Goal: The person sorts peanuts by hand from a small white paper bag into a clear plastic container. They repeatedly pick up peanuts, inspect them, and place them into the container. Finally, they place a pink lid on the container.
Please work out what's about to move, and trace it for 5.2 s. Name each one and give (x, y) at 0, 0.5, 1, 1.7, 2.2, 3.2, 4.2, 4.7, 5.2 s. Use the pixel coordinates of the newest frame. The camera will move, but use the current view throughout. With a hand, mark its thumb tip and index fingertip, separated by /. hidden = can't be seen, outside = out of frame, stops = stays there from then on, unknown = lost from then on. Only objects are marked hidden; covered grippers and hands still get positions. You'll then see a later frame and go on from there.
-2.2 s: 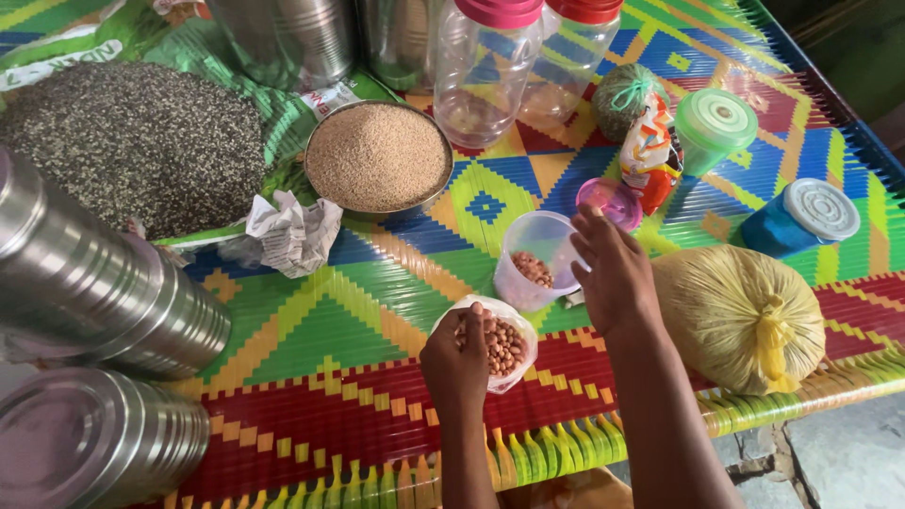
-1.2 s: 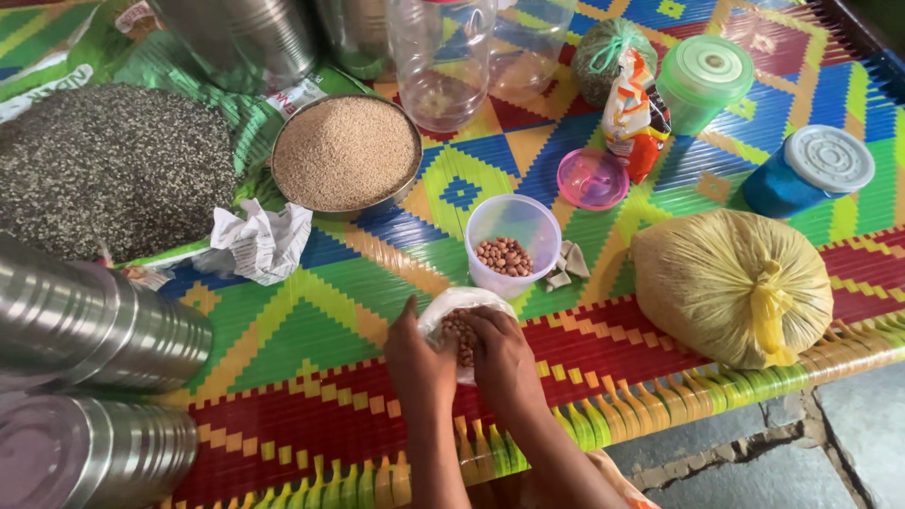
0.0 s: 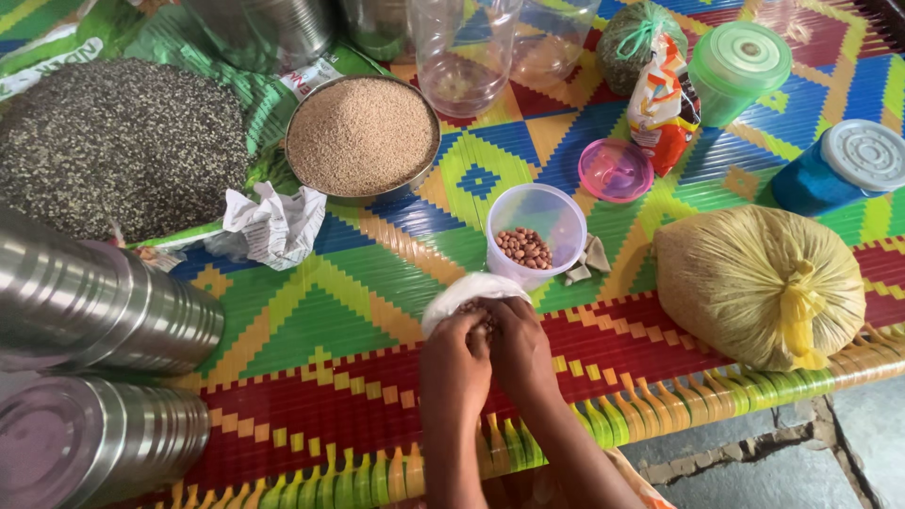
small white bag of peanuts: (477, 311) (470, 317) (471, 319) (472, 317) (473, 317) (481, 319) stops
left hand: (481, 328)/(479, 311) (459, 339)/(460, 316) (470, 337)/(464, 317) (478, 331)/(474, 314) (473, 329)/(474, 316) (463, 296)/(467, 287) (451, 291)/(456, 281) (446, 306)/(435, 290) (473, 323)/(438, 284)
right hand: (492, 326)/(487, 303) (501, 329)/(493, 303) (491, 342)/(486, 308) (492, 331)/(486, 307) (488, 334)/(483, 309) (490, 327)/(472, 309) (599, 229)/(576, 203) (525, 331)/(533, 302) (509, 328)/(516, 300)

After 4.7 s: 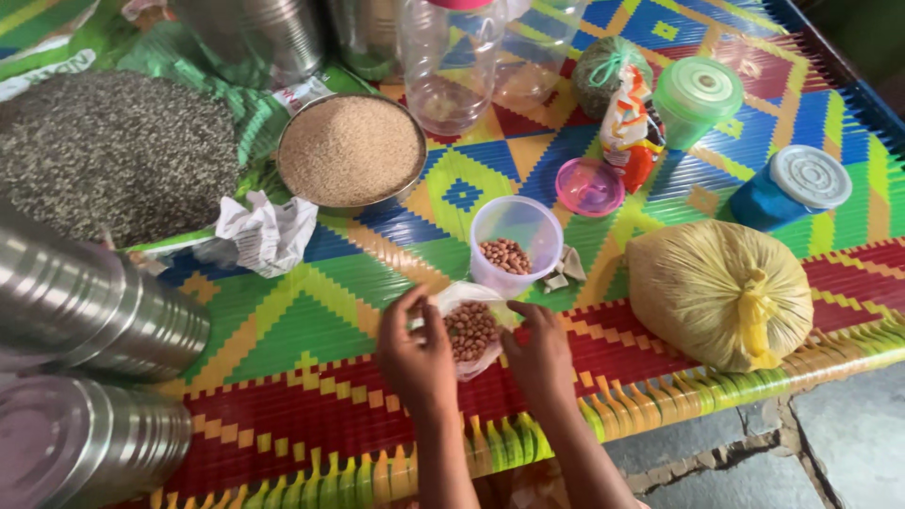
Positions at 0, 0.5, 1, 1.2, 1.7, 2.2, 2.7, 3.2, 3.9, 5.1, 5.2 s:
left hand: (433, 306)/(422, 291) (457, 325)/(424, 287) (445, 324)/(438, 298) (444, 320)/(436, 302) (453, 318)/(450, 293) (441, 312)/(416, 279) (465, 296)/(462, 281) (449, 330)/(446, 314) (457, 332)/(459, 323) (472, 328)/(476, 310) (467, 330)/(478, 312)
right hand: (506, 331)/(514, 304) (491, 329)/(498, 303) (500, 313)/(487, 305) (506, 313)/(493, 301) (522, 307)/(517, 298) (484, 327)/(478, 319) (478, 328)/(473, 314) (484, 331)/(475, 307) (481, 345)/(471, 317) (481, 334)/(470, 319) (482, 332)/(469, 318)

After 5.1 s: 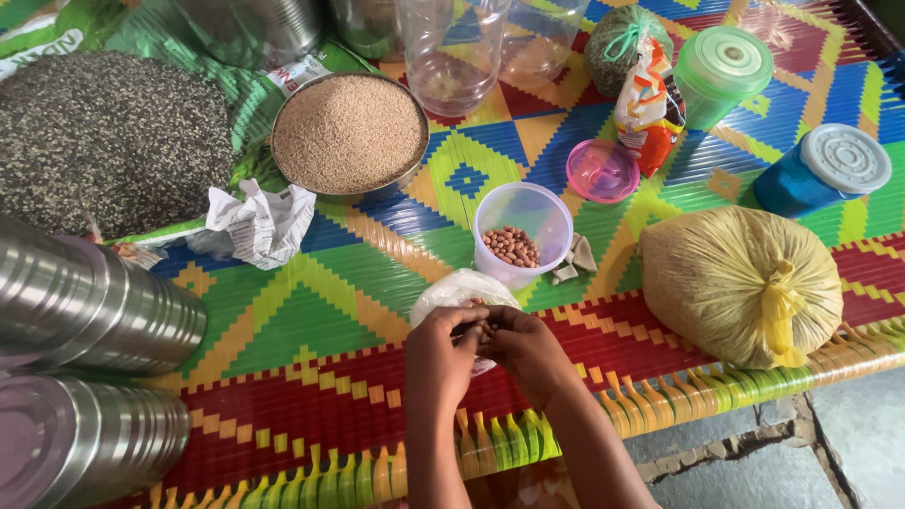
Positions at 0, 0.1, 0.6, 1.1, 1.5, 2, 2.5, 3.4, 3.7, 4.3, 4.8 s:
small white bag of peanuts: (464, 311) (463, 310) (469, 322) (475, 330) (468, 321) (464, 313) (457, 330) (454, 321) (456, 325) (463, 323) (465, 306)
left hand: (477, 328)/(482, 308) (472, 330)/(484, 311) (434, 300)/(436, 286) (438, 308)/(440, 290) (442, 316)/(455, 312) (450, 323)/(460, 311) (439, 352)/(435, 344) (453, 339)/(445, 317) (440, 341)/(434, 322) (471, 334)/(465, 324) (493, 321)/(494, 303)
right hand: (487, 331)/(476, 316) (489, 330)/(475, 314) (536, 301)/(512, 300) (582, 189)/(550, 187) (489, 337)/(486, 325) (473, 362)/(474, 356) (500, 340)/(488, 317) (486, 332)/(478, 309) (486, 347)/(477, 309) (483, 342)/(474, 316) (490, 326)/(471, 310)

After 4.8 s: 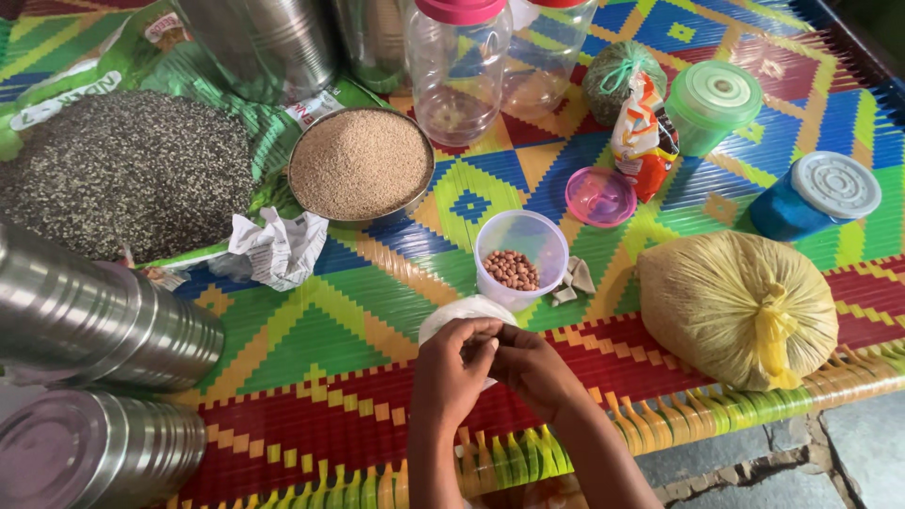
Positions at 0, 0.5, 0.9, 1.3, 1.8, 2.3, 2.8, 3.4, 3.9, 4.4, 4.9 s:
small white bag of peanuts: (468, 328) (469, 347) (461, 354) (462, 350) (460, 346) (470, 335) (471, 335) (478, 338) (470, 340) (464, 334) (459, 334)
left hand: (493, 342)/(494, 325) (423, 313)/(417, 293) (429, 313)/(425, 296) (427, 309)/(425, 295) (442, 329)/(403, 295) (456, 338)/(455, 311) (463, 352)/(434, 309) (457, 341)/(450, 321) (445, 332)/(426, 308) (470, 351)/(466, 338) (465, 354)/(459, 338)
right hand: (492, 347)/(474, 331) (507, 329)/(484, 330) (585, 230)/(556, 235) (565, 275)/(544, 275) (490, 343)/(488, 327) (475, 354)/(472, 332) (477, 353)/(477, 337) (484, 355)/(482, 329) (478, 368)/(476, 338) stops

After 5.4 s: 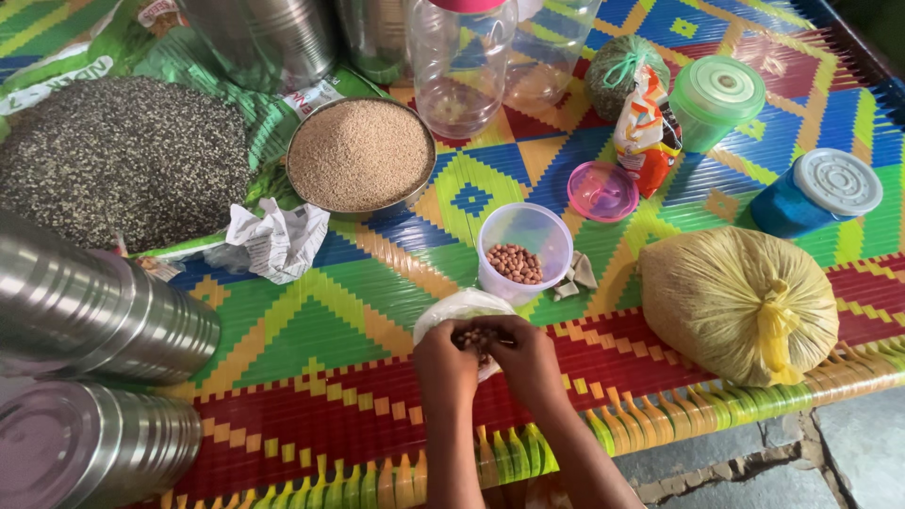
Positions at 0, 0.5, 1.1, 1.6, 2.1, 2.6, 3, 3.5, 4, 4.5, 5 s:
left hand: (472, 341)/(469, 326) (500, 337)/(491, 327) (492, 308)/(509, 315) (410, 297)/(424, 292) (427, 294)/(436, 291) (425, 297)/(431, 290) (427, 294)/(433, 288) (470, 349)/(451, 319) (464, 351)/(451, 321) (464, 343)/(449, 323) (469, 343)/(463, 328)
right hand: (485, 340)/(479, 322) (515, 319)/(495, 317) (513, 326)/(491, 327) (546, 306)/(502, 302) (574, 208)/(546, 213) (488, 388)/(485, 362) (479, 369)/(477, 356) (509, 334)/(518, 317) (508, 334)/(512, 311) (487, 360)/(483, 331) (482, 352)/(481, 327)

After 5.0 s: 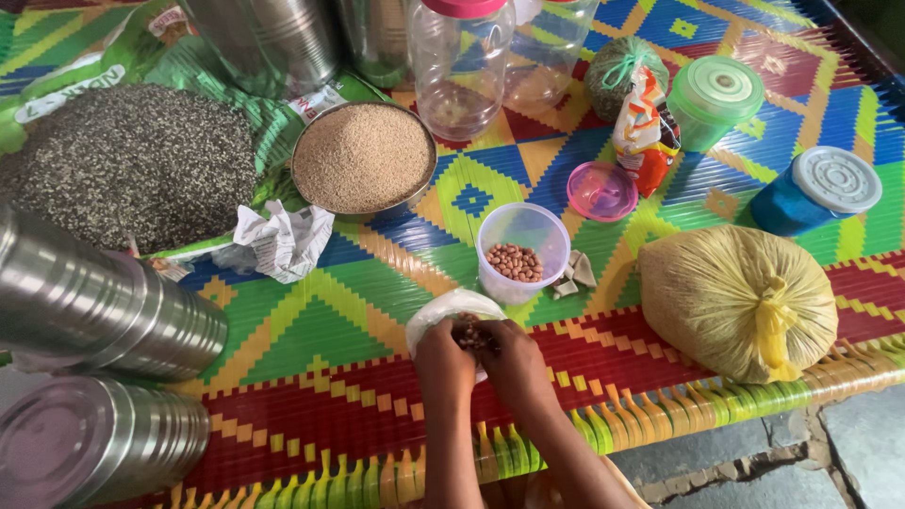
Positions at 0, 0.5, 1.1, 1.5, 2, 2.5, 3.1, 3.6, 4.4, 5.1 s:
small white bag of peanuts: (457, 328) (457, 325) (462, 328) (462, 333) (459, 333) (464, 335) (477, 334) (465, 324) stops
left hand: (467, 339)/(462, 324) (473, 337)/(472, 319) (454, 302)/(453, 288) (432, 297)/(429, 281) (426, 294)/(425, 281) (453, 326)/(406, 283) (471, 324)/(455, 285) (463, 339)/(460, 308) (476, 349)/(457, 321) (467, 349)/(464, 325)
right hand: (480, 348)/(479, 324) (481, 352)/(475, 328) (491, 334)/(473, 325) (585, 246)/(560, 244) (562, 237)/(551, 235) (488, 354)/(487, 335) (488, 356)/(498, 330) (491, 342)/(490, 320) (492, 344)/(485, 324) (487, 353)/(485, 325)

